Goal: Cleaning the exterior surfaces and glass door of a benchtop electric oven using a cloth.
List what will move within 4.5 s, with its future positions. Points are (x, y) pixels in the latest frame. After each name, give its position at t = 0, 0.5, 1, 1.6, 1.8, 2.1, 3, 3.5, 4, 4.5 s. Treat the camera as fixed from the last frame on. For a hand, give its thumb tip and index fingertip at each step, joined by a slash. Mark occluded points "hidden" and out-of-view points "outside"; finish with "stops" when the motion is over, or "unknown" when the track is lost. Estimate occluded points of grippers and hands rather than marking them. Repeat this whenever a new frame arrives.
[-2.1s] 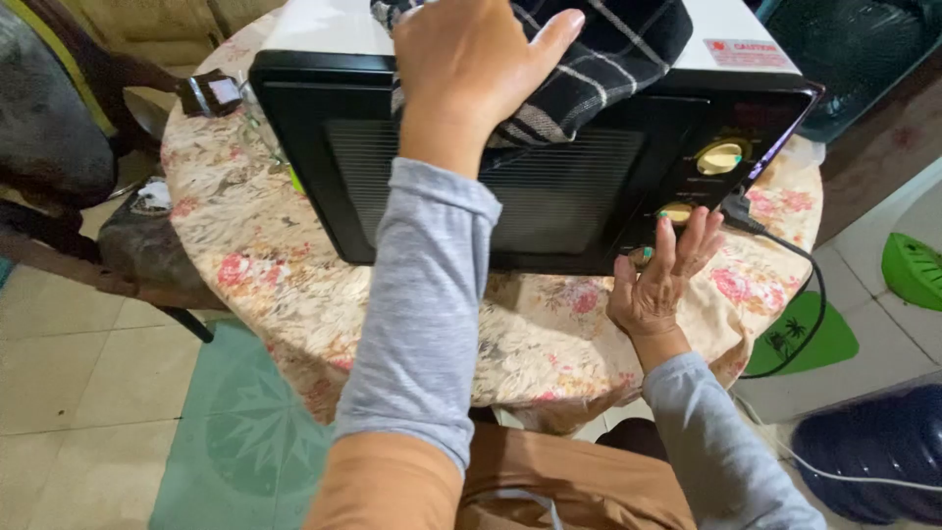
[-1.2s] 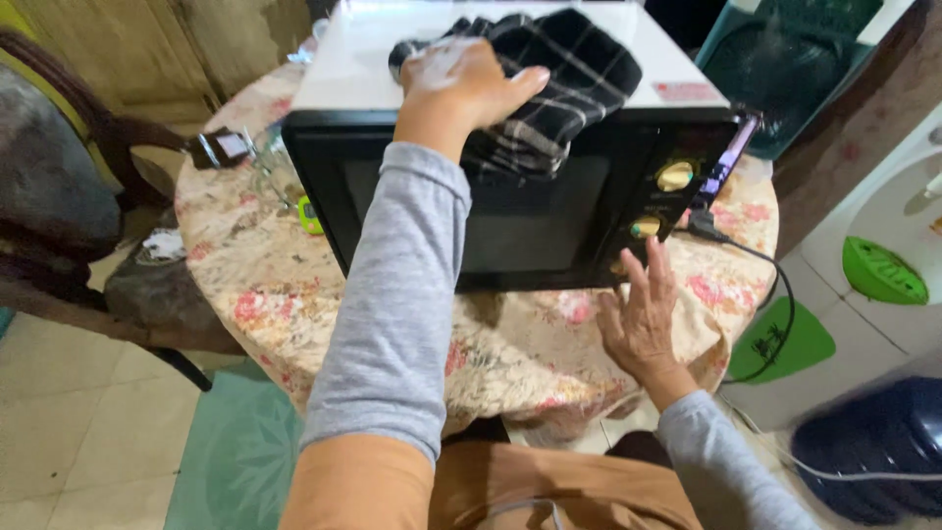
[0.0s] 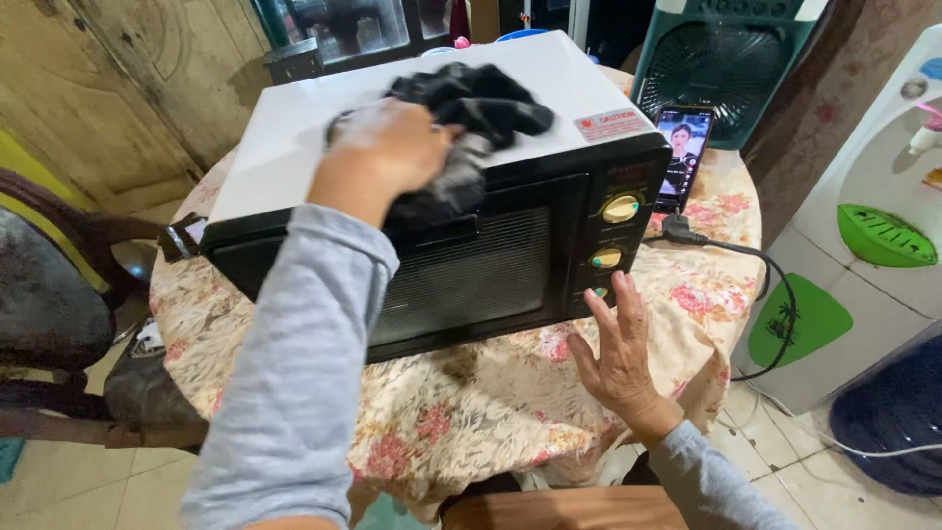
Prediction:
black and white plaid cloth: (449, 130) (513, 118) (391, 113) (473, 114) (429, 107) (435, 100) (425, 97) stops
left hand: (452, 130)/(423, 149) (531, 129)/(491, 101) (399, 133)/(366, 99) (472, 143)/(444, 104) (419, 126)/(411, 91) (426, 121)/(402, 76) (460, 202)/(424, 122) (460, 203)/(423, 126) (463, 204)/(427, 121) (460, 202)/(423, 117)

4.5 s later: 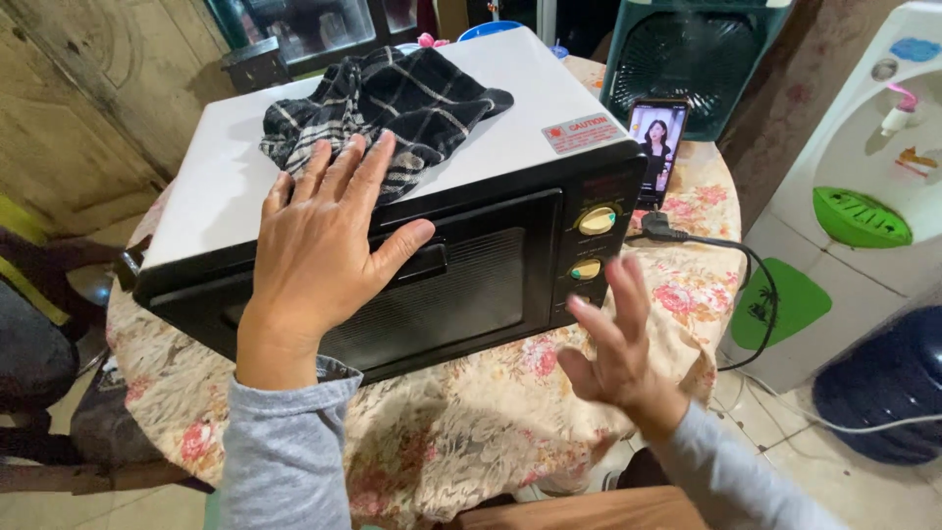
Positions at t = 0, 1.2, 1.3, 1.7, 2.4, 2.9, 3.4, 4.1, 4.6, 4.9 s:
black and white plaid cloth: (380, 115) (471, 123) (443, 166) (436, 185) (498, 160) (460, 179) (428, 175) (471, 140) (400, 170) (418, 168)
left hand: (430, 226)/(385, 136) (416, 215)/(325, 104) (392, 202)/(310, 95) (334, 169)/(277, 131) (347, 176)/(308, 149) (331, 172)/(306, 146) (331, 171)/(304, 146) (337, 172)/(295, 134) (340, 174)/(292, 119) (342, 173)/(301, 133)
right hand: (557, 345)/(574, 298) (464, 164)/(462, 139) (453, 181)/(433, 165) (358, 220)/(375, 148) (439, 162)/(468, 114) (409, 195)/(423, 144) (366, 198)/(379, 140) (400, 158)/(429, 101) (331, 200)/(330, 152) (357, 196)/(364, 139)

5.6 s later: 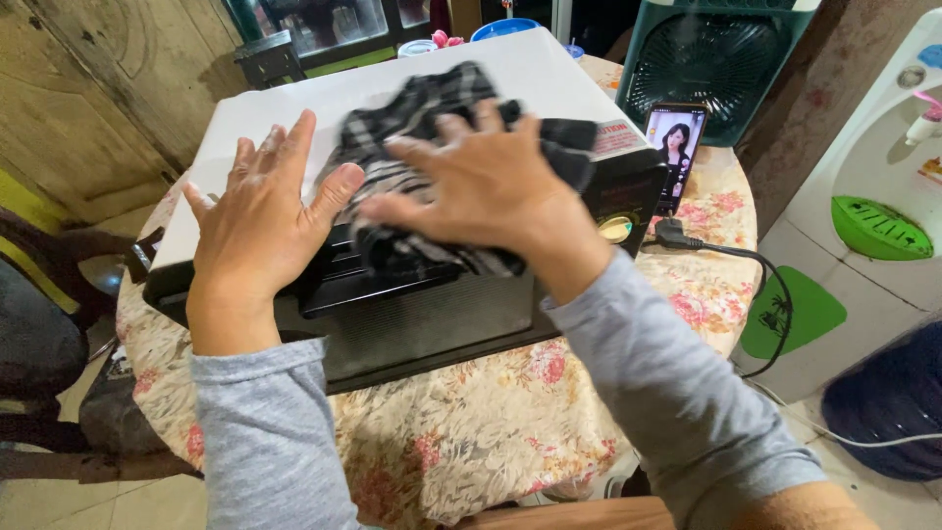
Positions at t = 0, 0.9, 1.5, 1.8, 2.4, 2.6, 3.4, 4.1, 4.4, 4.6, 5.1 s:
black and white plaid cloth: (449, 171) (529, 157) (517, 163) (550, 156) (435, 176) (434, 177) (452, 160) (465, 142) (486, 129) (432, 165) (407, 179)
left hand: (360, 178)/(311, 120) (367, 180)/(320, 131) (363, 181)/(320, 136) (369, 180)/(324, 134) (349, 169)/(322, 130) (351, 172)/(326, 134) (350, 176)/(314, 110) (365, 201)/(334, 136) (371, 199)/(336, 137) (366, 197)/(333, 135) (274, 167)/(220, 114)
right hand: (372, 221)/(393, 137) (480, 233)/(487, 130) (472, 227)/(476, 139) (515, 211)/(528, 125) (369, 264)/(371, 170) (368, 264)/(370, 170) (382, 198)/(397, 130) (417, 176)/(423, 113) (423, 166)/(440, 105) (370, 217)/(369, 151) (353, 242)/(348, 172)

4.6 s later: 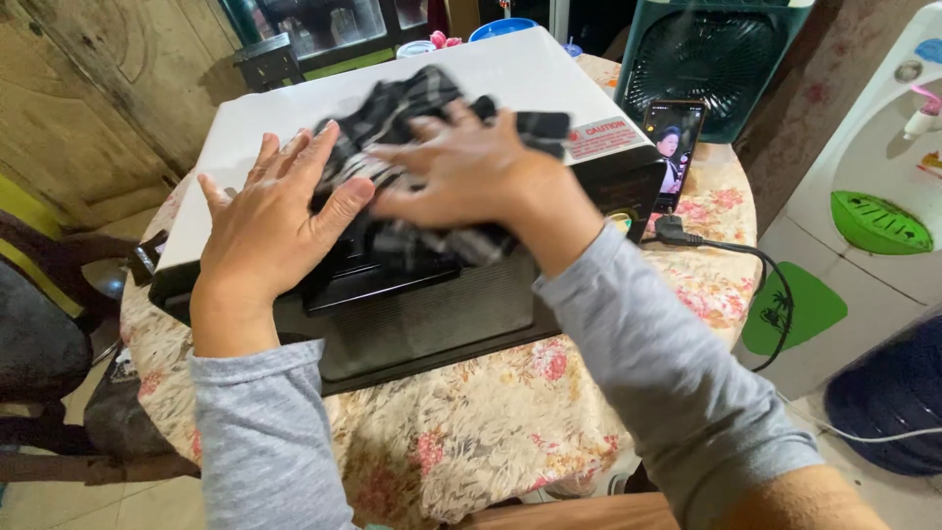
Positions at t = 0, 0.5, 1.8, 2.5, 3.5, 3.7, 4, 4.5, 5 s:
black and white plaid cloth: (434, 162) (410, 175) (486, 145) (304, 184) (539, 130) (465, 171) (422, 175) (542, 138) (501, 178)
left hand: (369, 193)/(336, 132) (279, 163)/(224, 112) (269, 173)/(241, 137) (249, 182)/(246, 119) (292, 189)/(263, 148) stops
right hand: (373, 213)/(372, 148) (357, 237)/(352, 169) (438, 197)/(439, 119) (264, 237)/(249, 193) (478, 147)/(509, 89) (400, 204)/(413, 143) (375, 222)/(373, 162) (508, 161)/(530, 122) (504, 252)/(472, 185)

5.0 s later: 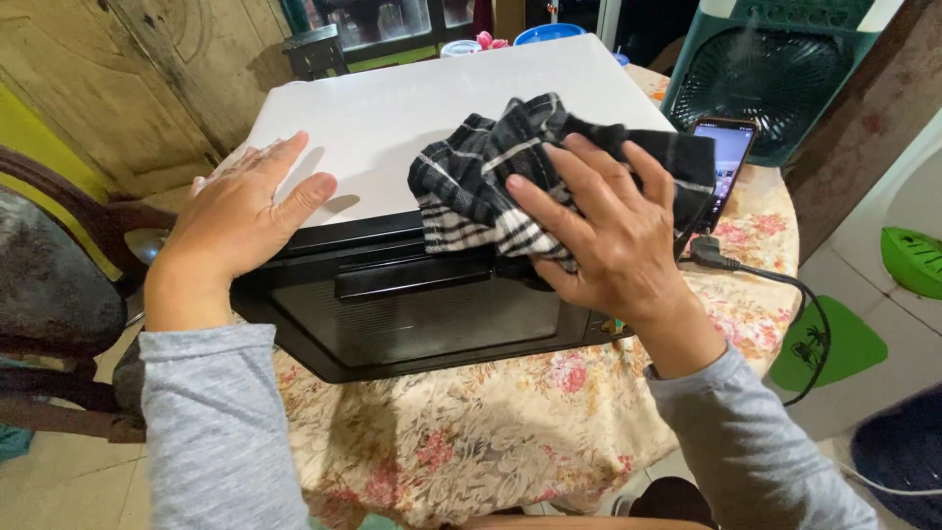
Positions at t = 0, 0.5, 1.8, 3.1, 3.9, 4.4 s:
black and white plaid cloth: (537, 184) (555, 218) (543, 274) (436, 337) (422, 354) (320, 318)
right hand: (533, 259)/(509, 189) (530, 309)/(528, 260) (511, 317)/(512, 264) (453, 383)/(440, 350) (453, 390)/(461, 384) (331, 368)/(305, 348)

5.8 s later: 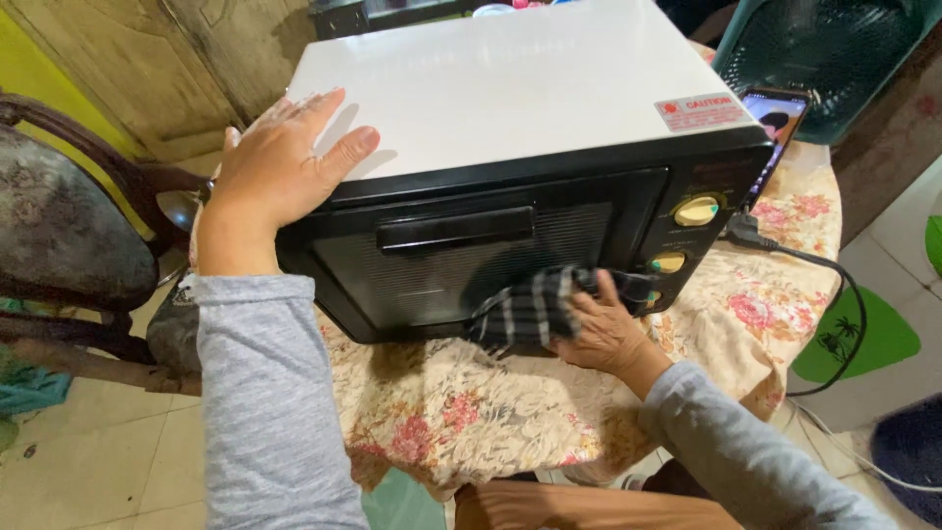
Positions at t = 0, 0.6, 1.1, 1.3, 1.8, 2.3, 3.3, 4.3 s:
black and white plaid cloth: (545, 306) (611, 203) (571, 287) (580, 270) (573, 289) (616, 204) (617, 200) (617, 213)
right hand: (545, 350)/(541, 316) (546, 240)/(567, 175) (550, 318)/(544, 277) (551, 308)/(541, 266) (552, 319)/(545, 279) (556, 253)/(571, 210) (551, 254)/(561, 213) (549, 253)/(553, 223)

